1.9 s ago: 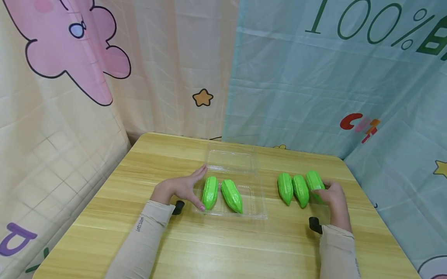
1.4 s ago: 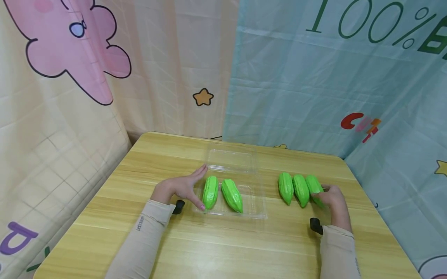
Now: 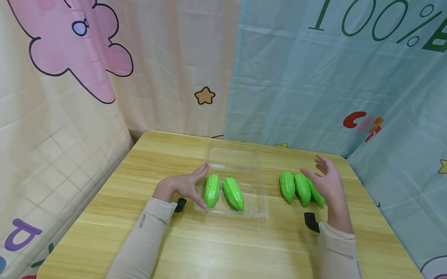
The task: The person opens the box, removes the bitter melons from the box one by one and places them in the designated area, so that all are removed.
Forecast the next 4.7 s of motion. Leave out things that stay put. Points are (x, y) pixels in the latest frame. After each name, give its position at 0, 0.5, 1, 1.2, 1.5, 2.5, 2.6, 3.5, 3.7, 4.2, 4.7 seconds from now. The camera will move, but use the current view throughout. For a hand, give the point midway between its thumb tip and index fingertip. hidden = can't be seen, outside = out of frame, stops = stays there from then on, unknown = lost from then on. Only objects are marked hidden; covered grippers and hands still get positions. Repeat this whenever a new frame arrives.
green bitter melon: (233, 194) (233, 194) (233, 194) (233, 194) (233, 194) (234, 191) (235, 191) (235, 186) (235, 180) (241, 173) (257, 166)
right hand: (310, 161) (279, 164) (250, 175) (243, 179) (234, 187) (233, 192) (234, 192) (235, 188) (235, 184) (242, 177) (258, 170)

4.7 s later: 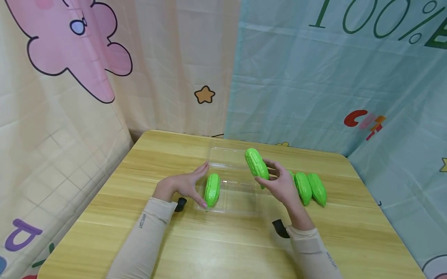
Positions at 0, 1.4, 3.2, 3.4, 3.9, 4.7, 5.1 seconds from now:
green bitter melon: (257, 166) (313, 163) (330, 188) stops
right hand: (258, 170) (316, 164) (334, 188) (332, 188) (342, 179) (333, 167) (315, 160)

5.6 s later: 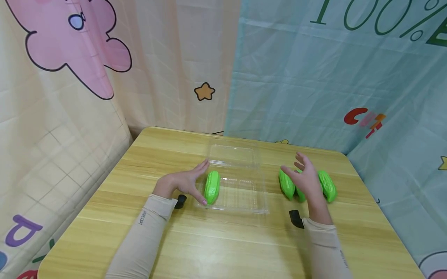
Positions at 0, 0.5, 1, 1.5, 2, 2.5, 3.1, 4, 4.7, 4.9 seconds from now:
green bitter melon: (212, 188) (212, 188) (212, 188) (212, 188) (212, 188) (219, 190) (224, 190) (230, 178) (254, 163) (264, 159)
right hand: (289, 159) (271, 163) (246, 174) (229, 185) (219, 192) (218, 190) (224, 193) (232, 182) (257, 167) (267, 163)

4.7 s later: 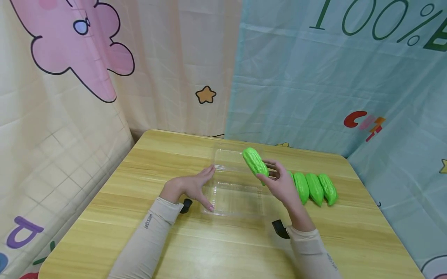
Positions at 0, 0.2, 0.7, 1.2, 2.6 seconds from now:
green bitter melon: (256, 164) (266, 160) (295, 156) (326, 162) (342, 187)
right hand: (258, 168) (268, 165) (301, 159) (330, 164) (348, 189)

